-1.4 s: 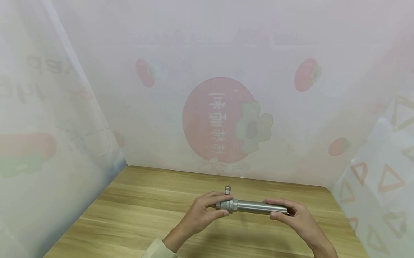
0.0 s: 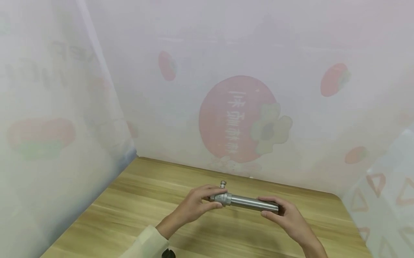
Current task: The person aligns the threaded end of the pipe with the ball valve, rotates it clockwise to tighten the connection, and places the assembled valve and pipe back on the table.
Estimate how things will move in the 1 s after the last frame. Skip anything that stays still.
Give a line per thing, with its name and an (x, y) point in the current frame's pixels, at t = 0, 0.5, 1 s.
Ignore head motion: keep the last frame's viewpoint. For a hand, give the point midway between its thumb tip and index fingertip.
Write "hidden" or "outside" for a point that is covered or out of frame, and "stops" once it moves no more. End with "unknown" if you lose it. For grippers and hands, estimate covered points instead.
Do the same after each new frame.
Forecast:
silver metal pipe: (255, 204) (248, 202) (239, 198)
metal ball valve: (222, 199) (217, 197) (208, 195)
left hand: (217, 198) (211, 196) (203, 194)
right hand: (252, 204) (245, 202) (238, 197)

